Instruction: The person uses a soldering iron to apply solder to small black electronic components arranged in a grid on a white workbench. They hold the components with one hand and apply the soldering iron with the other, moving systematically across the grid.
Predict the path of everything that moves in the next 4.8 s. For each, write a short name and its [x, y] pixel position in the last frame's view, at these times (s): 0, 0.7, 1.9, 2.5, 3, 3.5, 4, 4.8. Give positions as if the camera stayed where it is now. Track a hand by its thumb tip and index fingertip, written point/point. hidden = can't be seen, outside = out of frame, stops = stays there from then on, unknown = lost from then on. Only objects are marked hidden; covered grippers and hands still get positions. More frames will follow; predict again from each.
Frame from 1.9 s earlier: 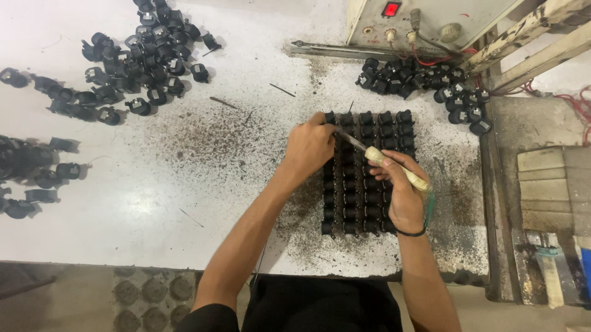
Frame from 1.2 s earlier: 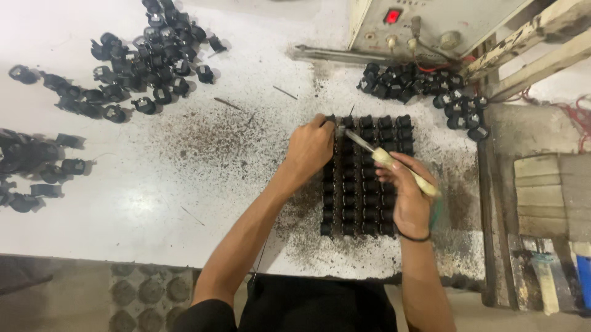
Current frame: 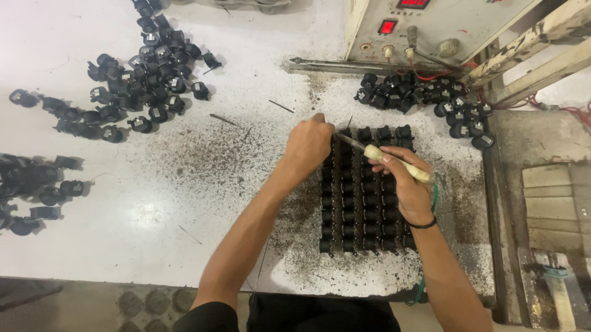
soldering iron with cream handle: [380, 156] [380, 155] [394, 153] [392, 159] [395, 156] [394, 157] [394, 157] [396, 165]
thin solder wire: [265, 254] [266, 246] [278, 217] [266, 257] stops
left hand: [322, 135]/[324, 136] [323, 134]/[324, 136] [369, 44]/[384, 39] [338, 136]/[339, 135] [339, 135]/[342, 134] [341, 133]/[341, 136] [340, 132]/[340, 132] [341, 144]/[343, 143]
right hand: [387, 158]/[379, 149] [385, 158]/[380, 148] [401, 155]/[397, 146] [398, 160]/[395, 151] [401, 157]/[396, 149] [402, 158]/[397, 150] [401, 159]/[396, 149] [404, 164]/[398, 158]

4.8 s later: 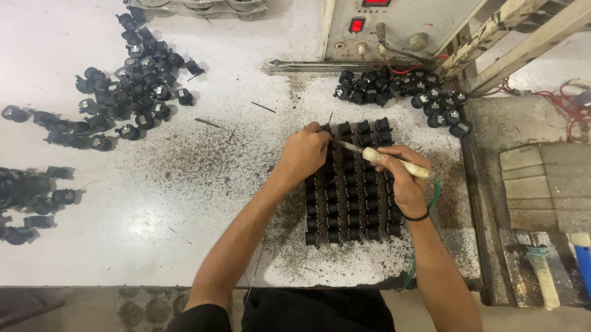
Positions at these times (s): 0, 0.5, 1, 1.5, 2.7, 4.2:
soldering iron with cream handle: [379, 158] [381, 158] [383, 157] [400, 155] [386, 165] [390, 185]
thin solder wire: [260, 253] [263, 253] [261, 254] [261, 250] [255, 287] hidden
left hand: [325, 141]/[327, 140] [328, 142]/[328, 143] [325, 140]/[329, 139] [326, 134]/[325, 130] [327, 154]/[327, 153] [320, 167]/[329, 159]
right hand: [386, 156]/[380, 151] [390, 156]/[384, 153] [388, 155]/[382, 151] [408, 154]/[400, 149] [395, 163]/[388, 160] [401, 184]/[395, 177]

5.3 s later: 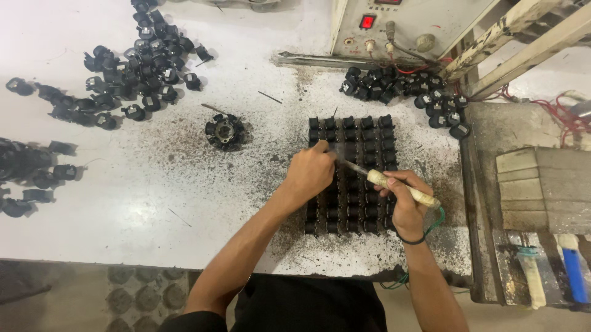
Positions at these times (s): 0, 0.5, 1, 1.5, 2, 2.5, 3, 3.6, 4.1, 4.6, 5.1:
soldering iron with cream handle: [383, 181] [383, 181] [383, 182] [393, 193] [387, 203] [378, 200] [383, 200] [380, 201] [382, 199] [382, 203] [378, 204]
left hand: [327, 162]/[329, 161] [327, 160]/[327, 160] [328, 159]/[330, 158] [327, 153]/[334, 151] [327, 176]/[330, 171] stops
right hand: [393, 179]/[385, 175] [393, 180]/[387, 174] [392, 182]/[385, 175] [406, 193]/[399, 185] [397, 205]/[393, 196] [387, 202]/[383, 192] [391, 202]/[388, 193] [389, 203]/[384, 194] [392, 201]/[386, 192] [391, 205]/[386, 197] [389, 207]/[385, 197]

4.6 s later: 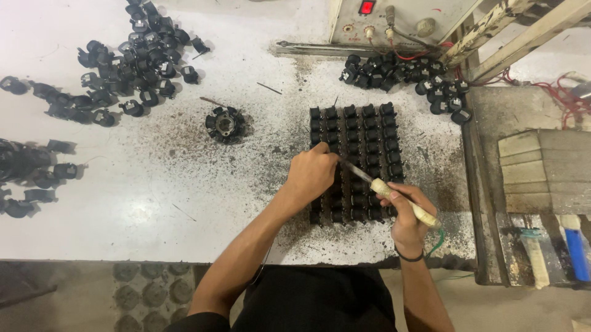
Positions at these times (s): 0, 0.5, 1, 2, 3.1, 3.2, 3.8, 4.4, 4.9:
soldering iron with cream handle: [385, 191] [380, 193] [405, 191] [391, 201] [381, 209] [393, 205] [389, 217] [394, 219] [387, 220]
left hand: [333, 164]/[335, 162] [330, 164]/[333, 162] [330, 163]/[331, 160] [333, 180]/[338, 176] [334, 177]/[336, 173] [333, 175]/[334, 170] [335, 193]/[337, 190] stops
right hand: [393, 193]/[389, 185] [391, 195]/[387, 185] [415, 193]/[408, 185] [405, 203]/[397, 195] [389, 213]/[388, 205] [405, 206]/[399, 197] [401, 222]/[396, 212] stops

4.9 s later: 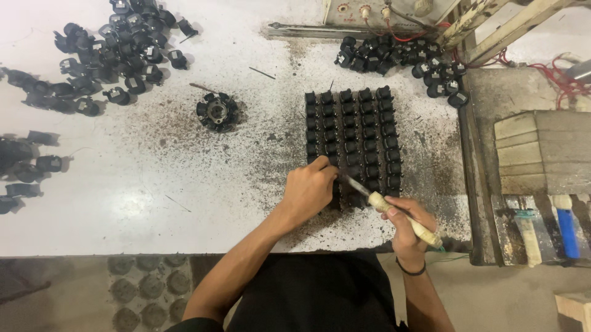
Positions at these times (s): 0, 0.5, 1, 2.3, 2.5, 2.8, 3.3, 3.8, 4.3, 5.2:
soldering iron with cream handle: [384, 206] [404, 207] [387, 221] [384, 223] [383, 223] [377, 229] [389, 242] stops
left hand: [331, 177]/[333, 175] [326, 179]/[325, 175] [331, 192]/[332, 189] [330, 189]/[333, 186] [330, 189]/[332, 187] [332, 190]/[330, 189] [328, 210]/[334, 200] [331, 213]/[333, 208] [332, 216]/[334, 207] [331, 210]/[333, 203]
right hand: [397, 208]/[391, 197] [414, 211]/[407, 201] [398, 224]/[391, 214] [396, 227]/[390, 218] [395, 226]/[391, 218] [381, 233]/[380, 225] [398, 247]/[393, 236] [397, 246]/[391, 234] [402, 242]/[394, 232] [398, 248]/[391, 236]

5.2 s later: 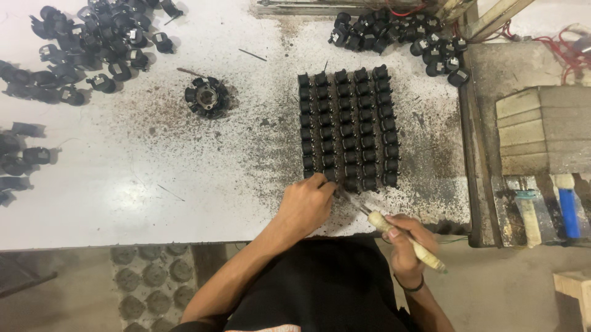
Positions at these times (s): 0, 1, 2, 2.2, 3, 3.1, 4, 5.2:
soldering iron with cream handle: [385, 226] [400, 231] [399, 226] [400, 227] [396, 229] [418, 223] [398, 215] [400, 214]
left hand: [328, 195]/[330, 189] [340, 194]/[351, 181] [344, 194]/[347, 187] [342, 192]/[346, 185] [346, 187]/[347, 184] [347, 189]/[348, 185] [344, 181]/[346, 176] [343, 180]/[347, 175]
right hand: [396, 232]/[389, 221] [410, 238]/[407, 223] [410, 230]/[403, 217] [409, 232]/[403, 218] [408, 233]/[404, 220] [429, 230]/[424, 217] [406, 220]/[403, 207] [411, 218]/[404, 206]

